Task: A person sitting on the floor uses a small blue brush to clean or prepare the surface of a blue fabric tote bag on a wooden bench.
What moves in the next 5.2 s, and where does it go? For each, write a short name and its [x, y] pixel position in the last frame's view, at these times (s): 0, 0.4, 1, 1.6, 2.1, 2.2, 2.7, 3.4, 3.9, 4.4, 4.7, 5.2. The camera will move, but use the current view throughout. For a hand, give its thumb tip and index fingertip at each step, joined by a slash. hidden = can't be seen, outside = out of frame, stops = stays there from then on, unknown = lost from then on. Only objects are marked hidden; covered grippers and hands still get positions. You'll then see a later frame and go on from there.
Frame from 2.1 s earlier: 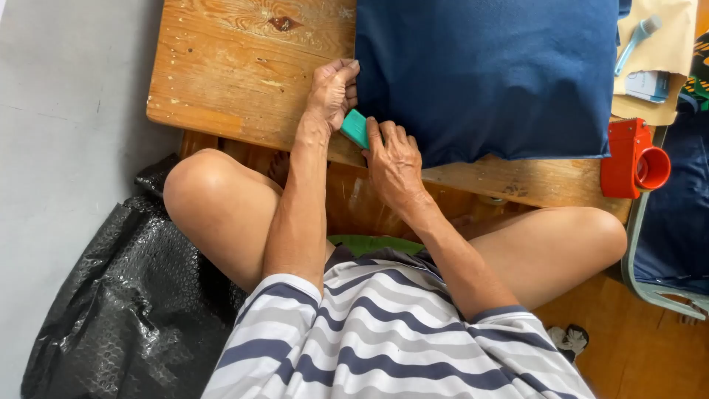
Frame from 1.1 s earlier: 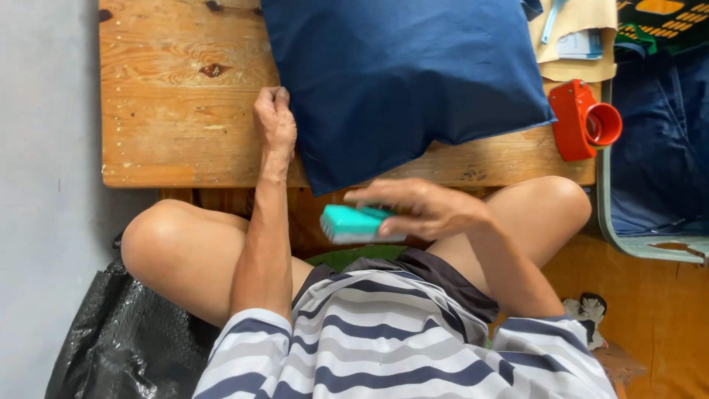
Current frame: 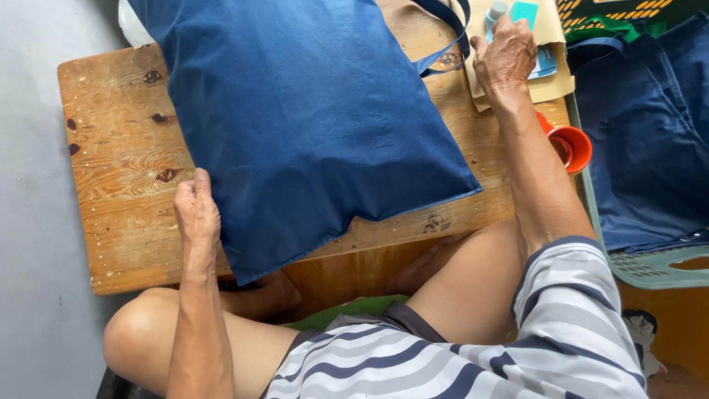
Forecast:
navy blue fabric tote bag: [305, 116] [309, 137] [291, 134] [319, 154] [326, 172] [322, 177] [318, 181] [329, 168] [325, 170] [320, 176] [324, 173] [312, 179]
teal rectangular scrub brush: [523, 21] [511, 56] [511, 56] [511, 56] [511, 56] [511, 56] [511, 56] hidden hidden hidden hidden hidden
small light blue handled brush: [494, 19] [494, 26] [345, 149] [324, 237] [278, 282] [306, 257] [317, 248] [275, 287] [319, 237] [331, 232] [300, 244] [296, 248]
left hand: [198, 169]/[208, 188] [213, 193]/[230, 192] [232, 200]/[226, 209] [255, 256]/[268, 257] [254, 260]/[264, 266] [255, 260]/[265, 267] [254, 262]/[259, 264] [244, 257]/[245, 248] [272, 246]/[286, 239] [268, 249]/[288, 247] [292, 227]/[304, 223] [278, 238]/[297, 235]
right hand: [474, 37]/[495, 32] [494, 58]/[497, 47] [348, 172]/[354, 176] [329, 258]/[326, 238] [288, 290]/[275, 269] [314, 269]/[306, 247] [326, 261]/[317, 238] [287, 298]/[272, 277] [332, 250]/[322, 229] [338, 243]/[331, 220] [306, 255]/[299, 233] [308, 259]/[299, 240]

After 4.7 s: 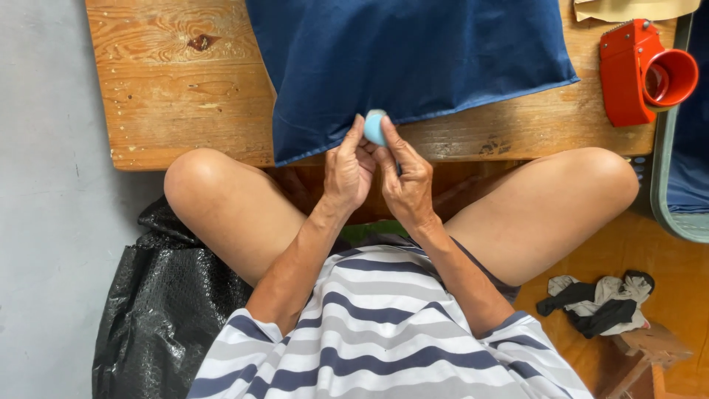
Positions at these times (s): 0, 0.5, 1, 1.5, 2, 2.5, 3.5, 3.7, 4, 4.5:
navy blue fabric tote bag: [410, 58] [392, 64] [380, 63] [374, 64] [375, 61] [379, 61] [363, 62] [361, 60] [362, 55] [362, 49]
small light blue handled brush: [378, 131] [366, 138] [366, 159] [421, 120] [395, 143] [398, 159] [395, 149] [414, 146] [466, 140] [451, 141]
left hand: [359, 118]/[372, 117] [341, 129]/[360, 129] [323, 126]/[343, 146] [355, 127]/[364, 118] [352, 127]/[368, 133] [356, 118]/[381, 136] [374, 127]/[386, 135] [380, 126]/[397, 127] [408, 122]/[429, 123] [429, 125]/[443, 126]
right hand: [380, 146]/[382, 116] [375, 155]/[374, 129] [376, 176]/[373, 149] [426, 141]/[432, 112] [403, 156]/[402, 127] [404, 167]/[397, 140] [395, 160]/[398, 131] [418, 164]/[424, 136] [465, 153]/[478, 127] [449, 156]/[463, 129]

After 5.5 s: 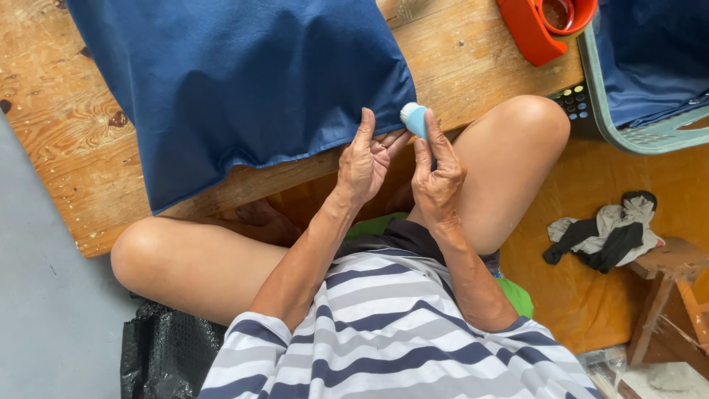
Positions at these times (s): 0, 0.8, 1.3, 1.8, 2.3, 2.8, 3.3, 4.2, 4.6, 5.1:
navy blue fabric tote bag: [249, 72] [191, 88] [226, 58] [221, 58] [221, 58] [228, 66] [234, 80] [241, 75] [230, 80] [226, 77]
small light blue handled brush: [418, 123] [438, 113] outside [303, 70] [310, 133] [276, 117] [239, 182] [247, 169] [221, 178] [253, 155]
left hand: [368, 113]/[393, 106] [283, 182]/[289, 187] [149, 102]/[80, 76] [175, 109]/[114, 99] [157, 175]/[121, 155] [159, 204]/[149, 193] [185, 202]/[194, 196] [196, 193]/[197, 196] [183, 199]/[179, 211] [186, 171]/[141, 173]
right hand: [421, 138]/[428, 111] [430, 135]/[456, 103] [392, 25]/outside [319, 83]/[306, 46] [301, 155]/[317, 151] [288, 134]/[295, 129] [248, 198]/[261, 189] [259, 179]/[269, 188] [228, 188]/[242, 193] [260, 169]/[268, 179]

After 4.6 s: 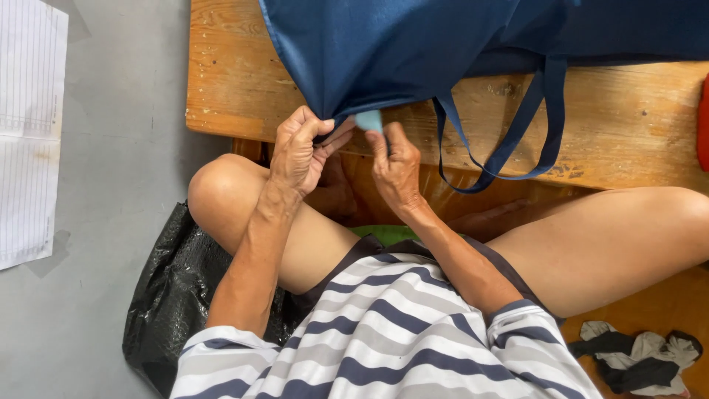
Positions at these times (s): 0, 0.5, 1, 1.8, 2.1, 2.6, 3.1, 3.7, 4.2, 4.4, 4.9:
navy blue fabric tote bag: [482, 35] [492, 31] [498, 12] [474, 25] [462, 26] [453, 34] [460, 39] [467, 41] [468, 41] stops
small light blue handled brush: [370, 121] [425, 115] [454, 90] [401, 97] [330, 76] [375, 118] [399, 112] [368, 121] [386, 111] [405, 104] [425, 96]
left hand: [333, 121]/[323, 130] [363, 98]/[331, 78] outside [328, 106]/[320, 108] [321, 101]/[318, 104] [321, 99]/[331, 109] [347, 106]/[344, 105] [349, 116]/[345, 106] [353, 116]/[354, 106] [350, 112]/[354, 100] [383, 95]/[386, 91]
right hand: [373, 133]/[377, 144] [427, 131]/[419, 144] [453, 108]/[449, 125] [377, 114]/[410, 112] [329, 84]/[357, 78] [382, 133]/[386, 137] [405, 128]/[402, 138] [374, 133]/[378, 142] [395, 122]/[395, 132] [411, 116]/[411, 125] [430, 112]/[431, 119]

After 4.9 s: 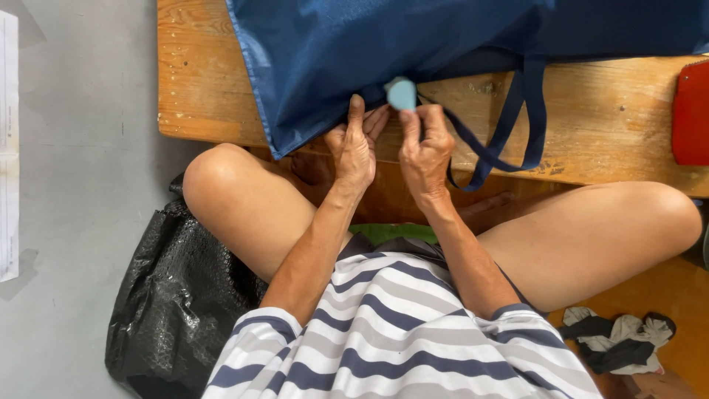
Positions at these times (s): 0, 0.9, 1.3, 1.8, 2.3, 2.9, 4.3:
navy blue fabric tote bag: [449, 35] [456, 34] [459, 25] [458, 22] [453, 16] [444, 18] [436, 19]
small light blue handled brush: [403, 96] [470, 77] [394, 32] [409, 16] [427, 45] [450, 118] [438, 89]
left hand: [361, 95]/[364, 91] [388, 92]/[381, 84] [409, 87]/[381, 63] [413, 80]/[390, 62] [404, 77]/[404, 75] [407, 80]/[398, 77] [402, 89]/[394, 89]
right hand: [409, 112]/[410, 120] [472, 97]/[463, 107] [399, 49]/[409, 60] [415, 34]/[416, 47] [436, 61]/[437, 75] [453, 128]/[464, 131] [441, 109]/[445, 107]

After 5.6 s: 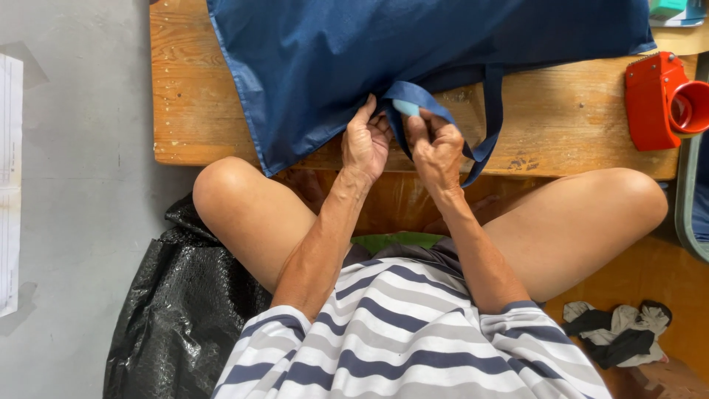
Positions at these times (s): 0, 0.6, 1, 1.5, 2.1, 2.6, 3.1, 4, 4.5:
navy blue fabric tote bag: [410, 42] [405, 30] [401, 25] [392, 13] [399, 16] [401, 14] [416, 10] stops
small light blue handled brush: [407, 107] [420, 86] [449, 78] [422, 91] [475, 75] [485, 73] [526, 36] [462, 89] [497, 73]
left hand: [375, 96]/[378, 95] [385, 87]/[379, 77] [392, 92]/[386, 80] [397, 88]/[392, 83] [402, 98]/[399, 87] [401, 111]/[369, 128] [467, 75]/[462, 81] [447, 68]/[449, 67] [443, 71]/[446, 59]
right hand: [416, 118]/[409, 115] [426, 109]/[423, 109] [455, 98]/[448, 104] [427, 114]/[423, 116] [477, 94]/[474, 88] [487, 90]/[484, 92] [531, 60]/[530, 59] [468, 102]/[471, 101] [503, 86]/[503, 93]

